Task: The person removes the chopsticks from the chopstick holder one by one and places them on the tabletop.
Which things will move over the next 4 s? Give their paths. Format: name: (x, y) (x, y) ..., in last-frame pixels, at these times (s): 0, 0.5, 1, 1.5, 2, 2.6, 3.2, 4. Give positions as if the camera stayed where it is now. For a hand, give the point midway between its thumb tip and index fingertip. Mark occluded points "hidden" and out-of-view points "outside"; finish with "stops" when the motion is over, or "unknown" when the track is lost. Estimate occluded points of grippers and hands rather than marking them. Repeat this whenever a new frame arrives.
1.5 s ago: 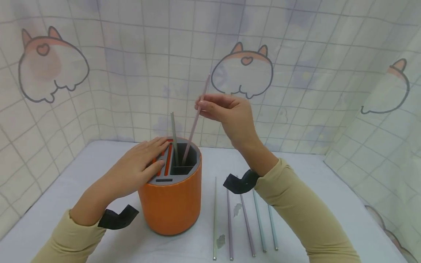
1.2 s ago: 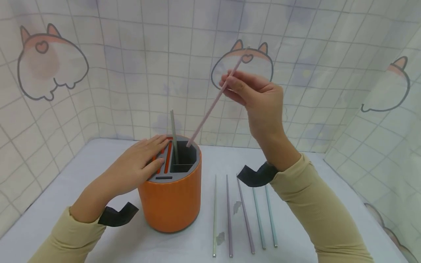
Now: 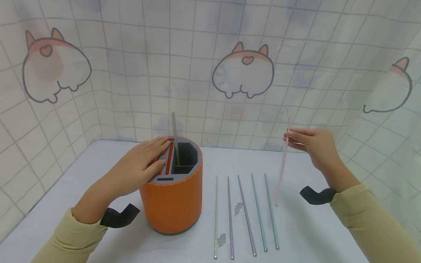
pink chopstick: (283, 164) (286, 187) (285, 198) (284, 208) (281, 212) (283, 226) (283, 226) hidden
right hand: (283, 132) (278, 155) (278, 168) (276, 177) (275, 183) (243, 150) (193, 130) (176, 130)

